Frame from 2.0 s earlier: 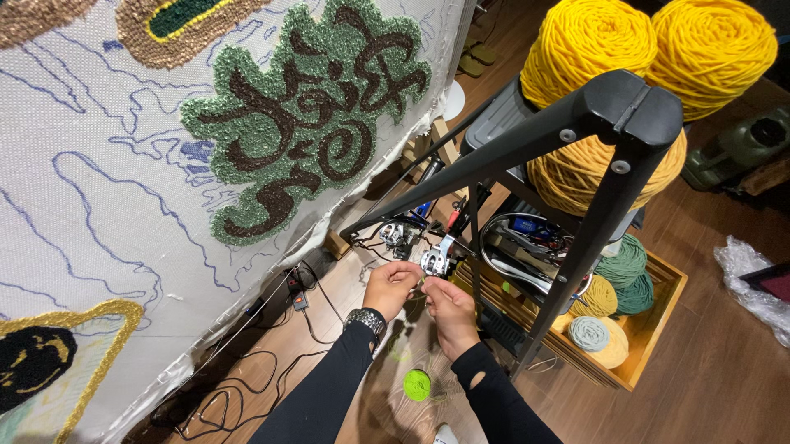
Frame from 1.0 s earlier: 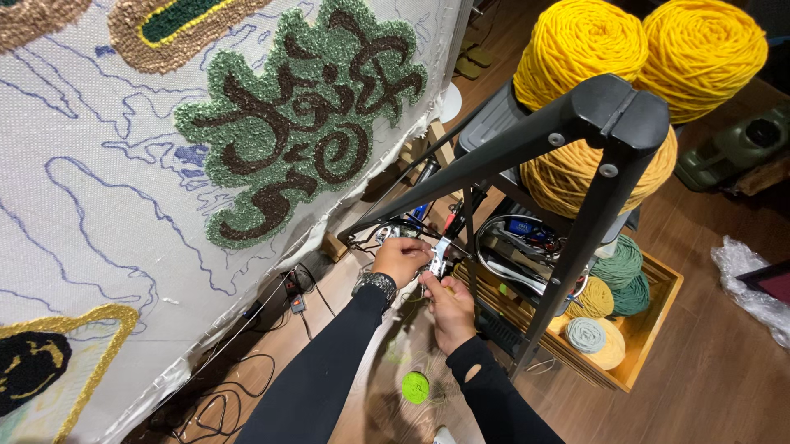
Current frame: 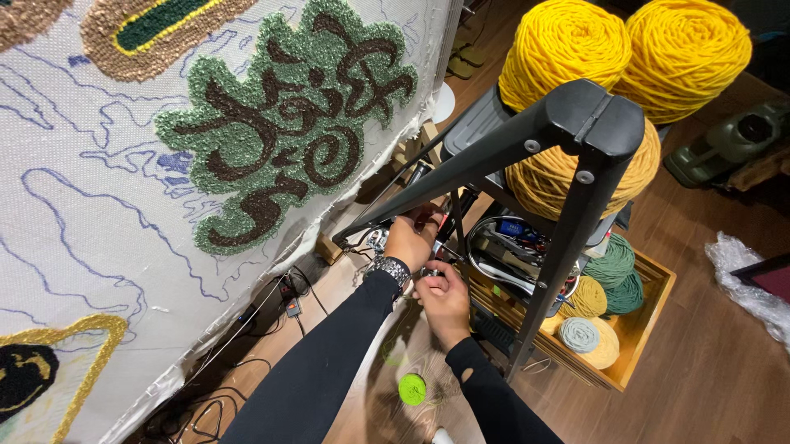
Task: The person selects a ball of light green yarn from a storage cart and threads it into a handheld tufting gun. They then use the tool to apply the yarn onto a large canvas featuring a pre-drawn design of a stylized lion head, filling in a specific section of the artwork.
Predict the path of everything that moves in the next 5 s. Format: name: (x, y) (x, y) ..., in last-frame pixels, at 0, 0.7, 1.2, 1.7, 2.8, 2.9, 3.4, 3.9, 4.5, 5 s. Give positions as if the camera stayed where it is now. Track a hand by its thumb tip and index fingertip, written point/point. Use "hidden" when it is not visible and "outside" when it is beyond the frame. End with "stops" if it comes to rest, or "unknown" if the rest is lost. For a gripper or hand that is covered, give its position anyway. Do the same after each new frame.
wire threader with red tassel: hidden (425, 241) (363, 285) (271, 280) (184, 272) (181, 274) (170, 255) (172, 307) (138, 230) (132, 244)
left hand: (436, 221)/(438, 215) (428, 239)/(433, 236) (366, 266)/(370, 264) (269, 263)/(276, 251) (148, 240)/(169, 230) (160, 245)/(177, 237) (140, 248)/(164, 240) (157, 250)/(174, 235) (159, 264)/(169, 249) (282, 283)/(291, 279)
right hand: (420, 283)/(425, 267) (426, 265)/(423, 268) (409, 291)/(419, 288) (300, 267)/(302, 255) (212, 284)/(209, 271) (192, 283)/(187, 264) (161, 246)/(154, 229) (134, 136)/(143, 144) (81, 132)/(96, 128) (414, 241)/(417, 241)

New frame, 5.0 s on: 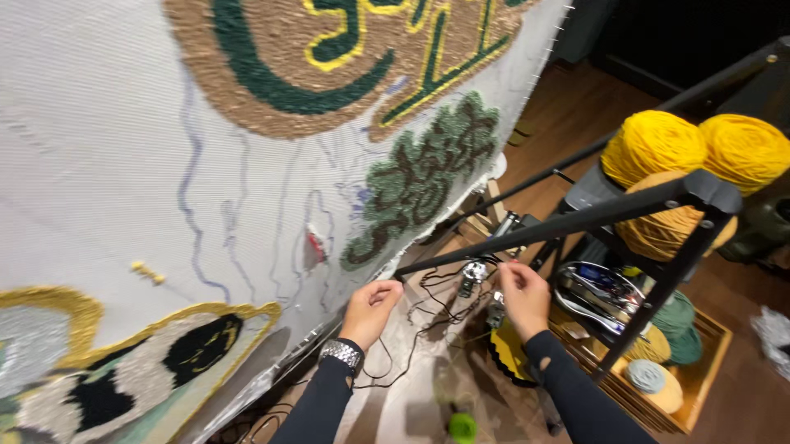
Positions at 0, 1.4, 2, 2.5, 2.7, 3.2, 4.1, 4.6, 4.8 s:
tufting gun with red handle: (499, 302) (507, 300) (504, 355) outside outside outside outside outside outside
left hand: (399, 291)/(401, 289) (428, 335)/(431, 337) (442, 348)/(444, 339) (468, 356)/(477, 345) (446, 376)/(441, 372) outside outside outside outside
right hand: (502, 267)/(501, 268) (523, 273)/(517, 276) (517, 335)/(505, 336) (488, 388)/(509, 409) (508, 379)/(490, 400) outside outside outside outside

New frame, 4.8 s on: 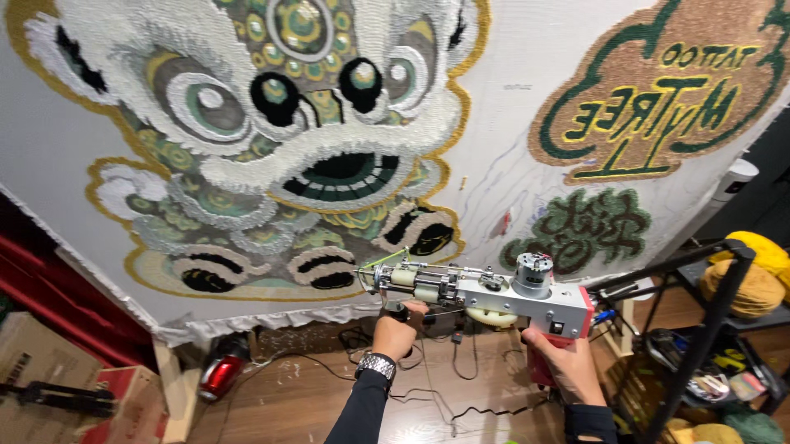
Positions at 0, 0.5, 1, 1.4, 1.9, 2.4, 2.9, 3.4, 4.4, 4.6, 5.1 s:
tufting gun with red handle: (488, 296) (434, 289) (449, 261) (441, 205) (372, 188) (395, 212) (368, 254) (421, 209) (498, 189) (495, 185) (490, 176)
light green yarn strand: (386, 258) (386, 258) (386, 258) (386, 258) (440, 302) (374, 253) (502, 188) (332, 181) (419, 230) (416, 228) (409, 221)
left hand: (423, 310)/(422, 312) (371, 296)/(379, 296) (385, 266)/(391, 275) (386, 222)/(401, 229) (328, 207)/(340, 210) (348, 226)/(349, 235) (315, 258)/(316, 265) (362, 220)/(370, 228) (443, 181)/(442, 191) (441, 178)/(441, 189) (437, 169)/(436, 182)
right hand: (530, 333)/(536, 327) (469, 325)/(474, 332) (489, 296)/(490, 302) (441, 283)/(436, 258) (512, 283)/(523, 292) (560, 117)/(549, 123) (528, 110)/(526, 125) (484, 251)/(471, 243) (508, 214)/(507, 230) (502, 208)/(504, 222) (495, 198)/(499, 211)

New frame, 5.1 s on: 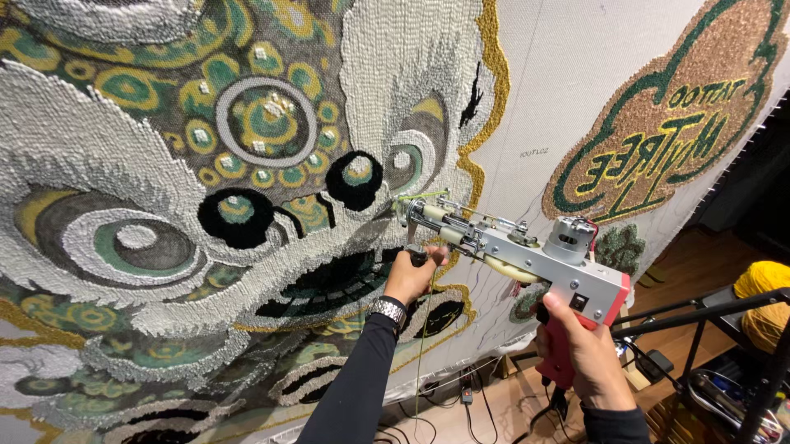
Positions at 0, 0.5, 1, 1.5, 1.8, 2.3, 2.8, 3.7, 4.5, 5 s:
tufting gun with red handle: (521, 257) (523, 254) (516, 249) (477, 243) (454, 248) (459, 250) (459, 247) (463, 241) (496, 245) (530, 256)
light green yarn strand: (425, 321) (430, 322) (430, 320) (418, 307) (408, 306) (410, 305) (413, 304) (422, 304) (423, 313) (433, 318)
left hand: (445, 249)/(443, 260) (446, 247)/(444, 257) (440, 246)/(438, 253) (415, 238)/(414, 237) (402, 231)/(392, 242) (395, 233)/(377, 246) (397, 230)/(380, 246) (400, 227)/(383, 242) (435, 239)/(429, 236) (455, 248)/(456, 253)
right hand: (549, 297)/(549, 305) (550, 293)/(548, 302) (540, 287)/(538, 301) (483, 287)/(490, 296) (453, 298)/(466, 281) (456, 298)/(463, 314) (458, 294)/(467, 316) (475, 278)/(470, 295) (527, 287)/(511, 297) (586, 296)/(535, 297)

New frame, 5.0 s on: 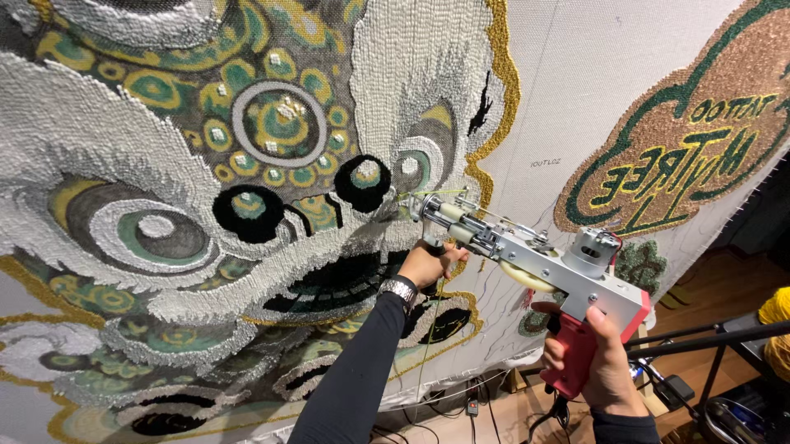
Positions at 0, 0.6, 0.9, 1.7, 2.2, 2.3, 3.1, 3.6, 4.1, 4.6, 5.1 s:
tufting gun with red handle: (537, 264) (541, 267) (543, 265) (541, 271) (532, 269) (532, 270) (485, 242) (470, 241) (478, 237) (498, 242) (545, 254)
light green yarn strand: (434, 321) (438, 321) (442, 320) (442, 322) (434, 325) (434, 326) (427, 305) (414, 297) (413, 296) (432, 299) (449, 319)
left hand: (461, 252)/(463, 256) (462, 253)/(458, 257) (465, 256)/(460, 263) (459, 265)/(462, 265) (456, 265)/(447, 271) (456, 263)/(446, 270) (431, 229)/(434, 234) (418, 224)/(422, 233) (420, 221)/(425, 226) (441, 235)/(436, 227) (467, 248)/(469, 253)
right hand: (591, 309)/(538, 306) (601, 318)/(539, 312) (602, 321)/(541, 313) (601, 321)/(540, 319) (584, 317)/(530, 314) (583, 315)/(530, 314) (498, 285)/(487, 286) (477, 282)/(475, 297) (483, 274)/(476, 289) (522, 281)/(496, 284) (605, 299)/(547, 300)

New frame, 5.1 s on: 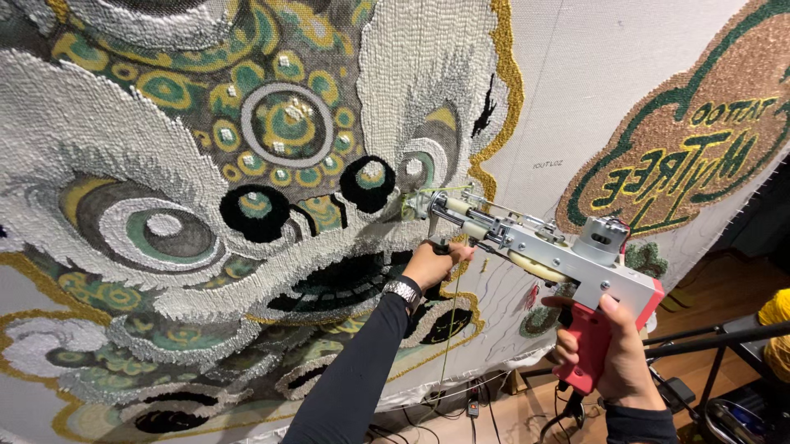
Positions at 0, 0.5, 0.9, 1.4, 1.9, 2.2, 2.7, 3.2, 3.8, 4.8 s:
tufting gun with red handle: (547, 255) (563, 269) (561, 268) (541, 267) (532, 260) (525, 254) (508, 247) (485, 247) (480, 244) (520, 248)
light green yarn strand: (452, 321) (462, 305) (460, 310) (446, 326) (443, 329) (442, 328) (431, 314) (426, 306) (422, 303) (433, 310)
left hand: (469, 250)/(471, 255) (407, 215)/(423, 222) (421, 230)/(428, 227) (468, 262)/(466, 262) (463, 260)/(465, 267) (457, 256)/(456, 260) (441, 243)/(444, 242) (436, 238)/(434, 243) (425, 232)/(421, 237) (451, 244)/(455, 246)
right hand: (607, 299)/(549, 301) (618, 315)/(563, 313) (615, 318)/(569, 311) (599, 313)/(550, 317) (590, 306)/(548, 313) (578, 299)/(534, 307) (539, 285)/(509, 292) (500, 285)/(492, 287) (492, 280)/(482, 298) (568, 290)/(529, 297)

